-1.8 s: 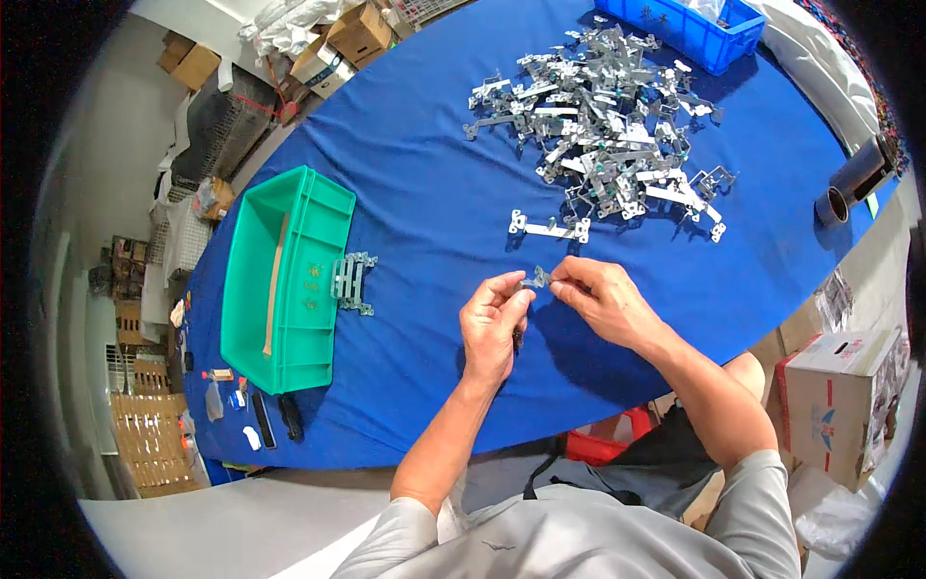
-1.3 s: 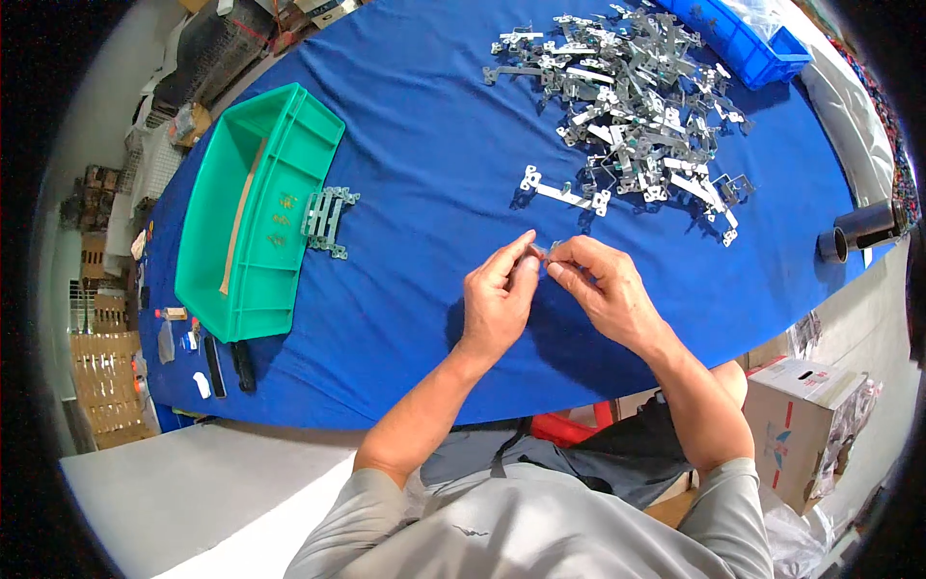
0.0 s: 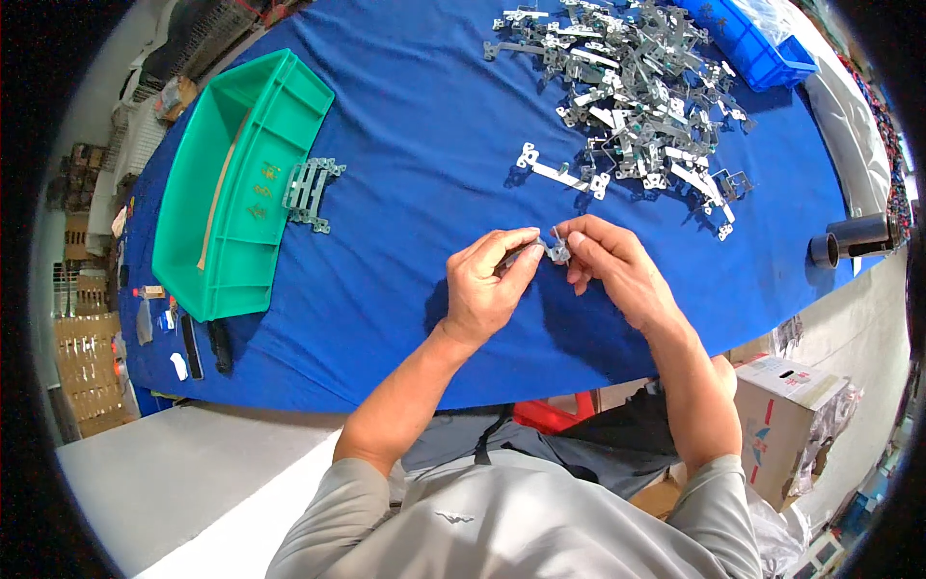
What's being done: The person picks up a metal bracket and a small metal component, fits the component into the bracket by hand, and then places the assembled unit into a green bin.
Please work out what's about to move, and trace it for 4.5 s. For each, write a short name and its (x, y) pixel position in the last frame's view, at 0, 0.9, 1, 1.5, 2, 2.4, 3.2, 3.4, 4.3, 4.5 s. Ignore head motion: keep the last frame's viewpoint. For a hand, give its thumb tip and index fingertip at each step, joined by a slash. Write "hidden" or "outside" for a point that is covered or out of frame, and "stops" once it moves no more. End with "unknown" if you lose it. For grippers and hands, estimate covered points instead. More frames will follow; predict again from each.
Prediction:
silver metal bracket: (538, 250) (536, 245) (537, 247) (543, 251) (552, 265) stops
small metal spring clip: (557, 236) (561, 242) (561, 242) (565, 246) (563, 242) (579, 218) (562, 246) (579, 217) (562, 247) (574, 218)
left hand: (532, 248)/(533, 231) (531, 247)/(531, 231) (531, 247)/(531, 231) (538, 251)/(538, 236) (547, 262)/(549, 248) stops
right hand: (570, 238)/(559, 243) (565, 254)/(560, 261) (565, 255)/(561, 259) (569, 250)/(564, 258) (567, 241)/(558, 246) (581, 225)/(577, 231) (567, 244)/(561, 254) (583, 221)/(576, 229) (566, 245)/(561, 249) (579, 225)/(571, 231)

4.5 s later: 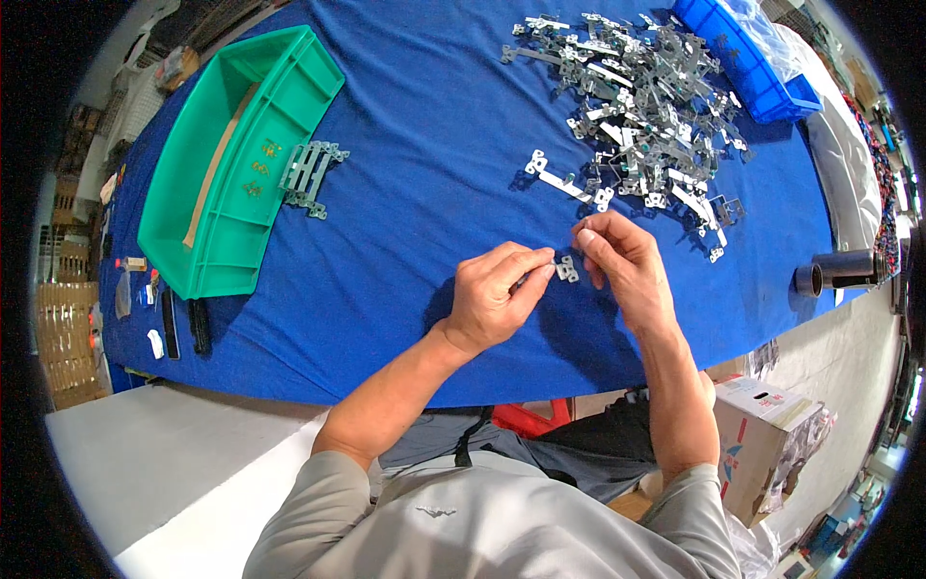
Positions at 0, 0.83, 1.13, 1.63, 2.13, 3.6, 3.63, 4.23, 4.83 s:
small metal spring clip: (577, 229) (562, 249) (568, 245) (565, 257) (570, 244) hidden hidden (567, 257) (565, 249)
right hand: (581, 236)/(573, 241) (573, 252)/(561, 258) (570, 243)/(563, 251) (570, 264)/(564, 271) (571, 247)/(561, 250) (570, 263)/(564, 271) (570, 262)/(564, 270) (571, 263)/(565, 270) (570, 250)/(560, 252)

